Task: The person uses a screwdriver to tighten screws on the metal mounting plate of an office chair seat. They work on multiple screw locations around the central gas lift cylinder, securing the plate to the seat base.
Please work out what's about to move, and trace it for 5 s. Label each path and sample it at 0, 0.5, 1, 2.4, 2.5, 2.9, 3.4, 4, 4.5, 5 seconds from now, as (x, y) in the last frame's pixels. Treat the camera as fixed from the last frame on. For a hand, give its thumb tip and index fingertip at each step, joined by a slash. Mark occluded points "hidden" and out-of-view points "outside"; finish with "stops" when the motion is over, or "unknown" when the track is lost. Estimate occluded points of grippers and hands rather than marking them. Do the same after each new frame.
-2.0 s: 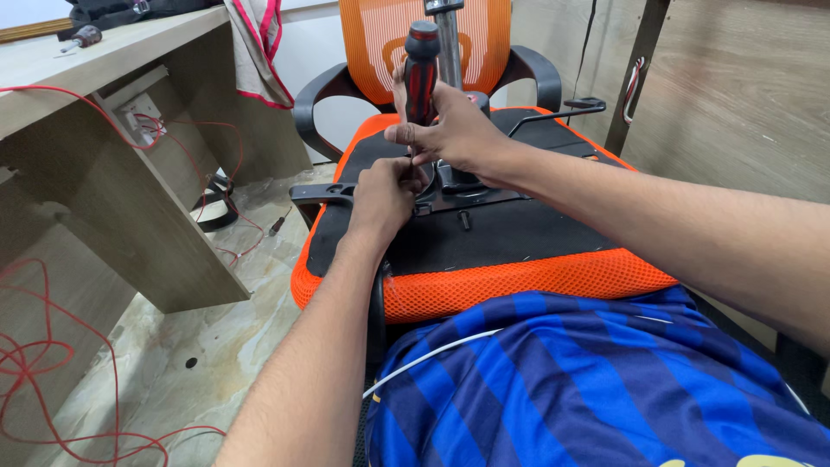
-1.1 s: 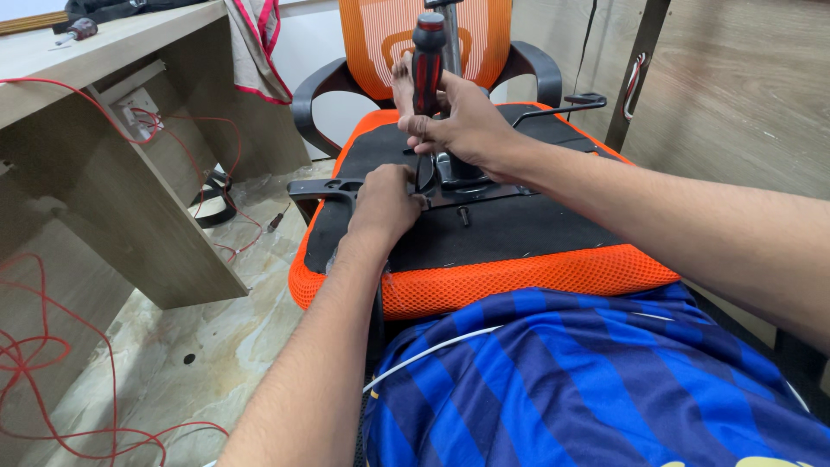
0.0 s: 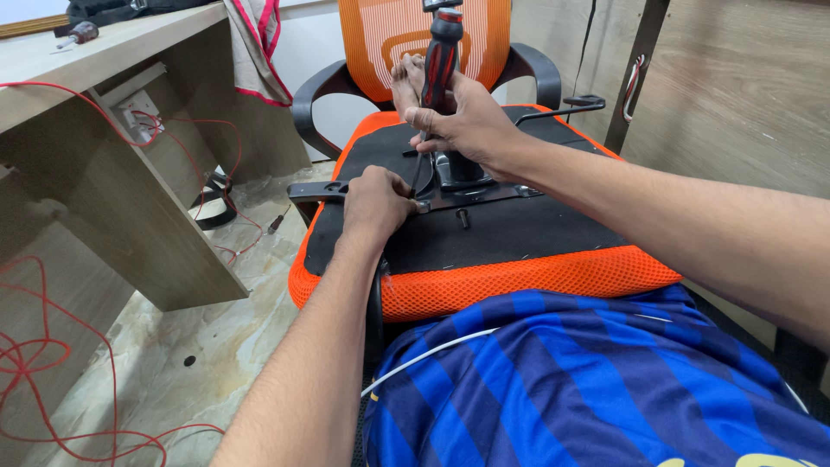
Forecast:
red and black screwdriver: (434, 88) (409, 91) (406, 92) (411, 91) (401, 91) (406, 93) (407, 97) (409, 94) (409, 95) (416, 95)
left hand: (420, 212)/(409, 198) (407, 182)/(413, 175) (416, 172)/(416, 165) (414, 171)/(418, 173) (412, 170)/(417, 179) (413, 174)/(420, 183) (410, 177)/(415, 177) (407, 177)/(424, 167) (407, 180)/(422, 168) (413, 180)/(416, 173)
right hand: (406, 111)/(414, 90) (393, 112)/(394, 104) (398, 117)/(406, 106) (392, 110)/(409, 101) (393, 104)/(388, 90) (390, 115)/(410, 98) (388, 126)/(415, 108) (388, 119)/(400, 100) (388, 121)/(401, 111) (397, 128)/(415, 111)

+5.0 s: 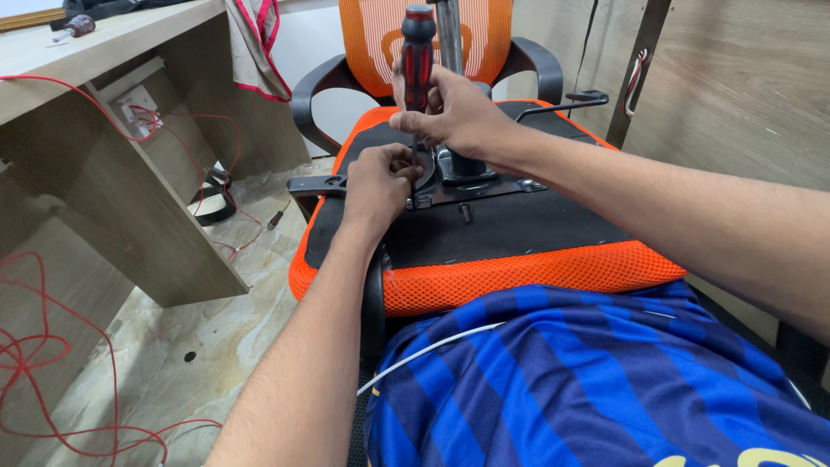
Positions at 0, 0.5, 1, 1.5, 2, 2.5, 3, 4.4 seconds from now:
red and black screwdriver: (416, 88) (405, 91) (400, 89) (393, 92) stops
right hand: (397, 122)/(415, 104) (397, 127)/(407, 114) (398, 113)/(388, 103) (392, 116)/(385, 90) (395, 115)/(390, 97) (398, 119)/(390, 101) (394, 119)/(384, 96) (387, 127)/(382, 111)

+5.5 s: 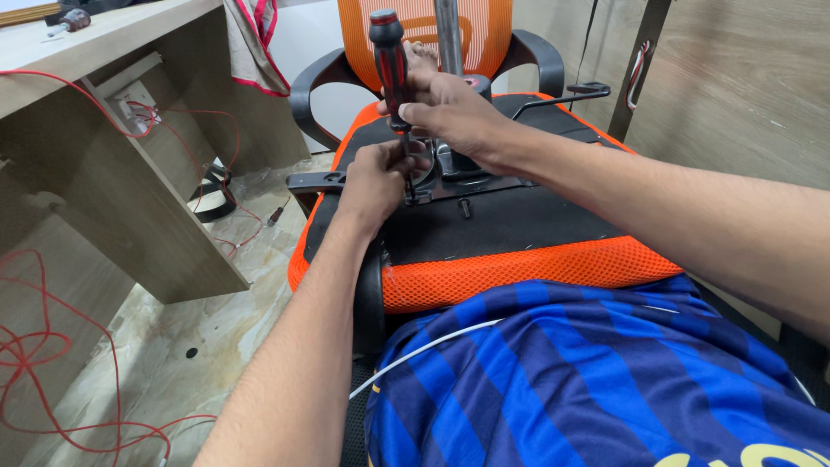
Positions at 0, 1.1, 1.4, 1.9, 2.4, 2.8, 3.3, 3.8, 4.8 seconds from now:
red and black screwdriver: (396, 90) (406, 89) (401, 94) (407, 93) (417, 89) (421, 90) (411, 91) (407, 91) (426, 76)
right hand: (390, 112)/(386, 94) (392, 112)/(387, 88) (391, 124)/(392, 97) (396, 130)/(406, 102) (397, 119)/(400, 104) (396, 115)/(395, 98) (410, 109)/(402, 90) (397, 102)/(384, 77) (414, 94)/(414, 82)

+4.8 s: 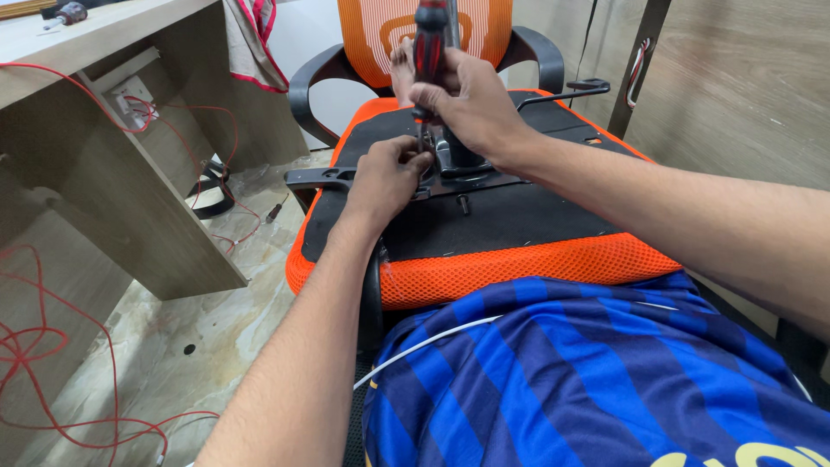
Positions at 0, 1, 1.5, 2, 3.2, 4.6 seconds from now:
red and black screwdriver: (425, 71) (551, 57) (542, 63) (546, 58) (531, 68) (536, 66)
left hand: (428, 154)/(426, 150) (517, 171)/(520, 156) (534, 154)/(539, 151) (537, 155)/(539, 151) stops
right hand: (413, 89)/(413, 77) (553, 41)/(536, 40) (549, 46)/(533, 33) (522, 24)/(531, 45) (526, 76)/(534, 62) (547, 72)/(536, 69)

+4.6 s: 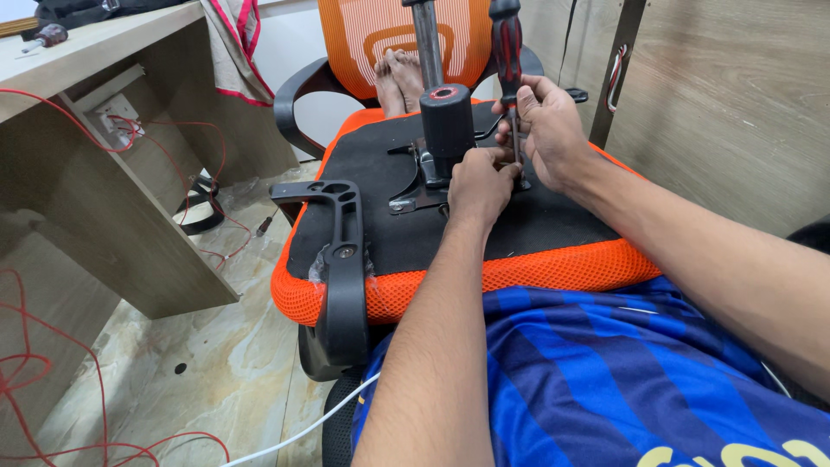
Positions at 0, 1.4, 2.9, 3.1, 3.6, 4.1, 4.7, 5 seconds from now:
right hand: (522, 83)/(512, 80) (520, 87)/(513, 90) (522, 86)/(496, 91) (515, 91)/(516, 87) (509, 91)/(503, 84) (501, 99)/(494, 98) (520, 97)/(520, 83) (501, 95)/(498, 89)

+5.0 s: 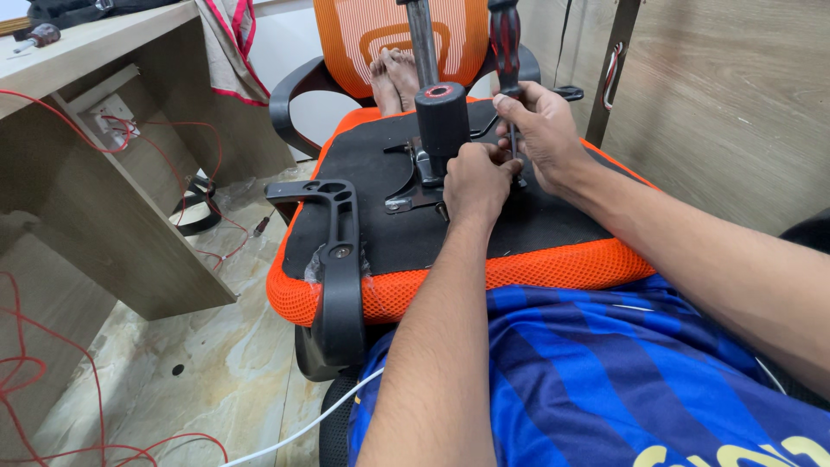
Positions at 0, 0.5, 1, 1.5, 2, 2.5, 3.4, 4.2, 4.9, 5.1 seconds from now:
right hand: (495, 96)/(492, 90) (499, 101)/(508, 89) (511, 94)/(511, 86) (516, 87)/(494, 92) (519, 88)/(502, 93) (512, 94)/(512, 82) (518, 92)/(516, 82) (525, 86)/(504, 89) (516, 92)/(510, 89) (521, 90)/(501, 91)

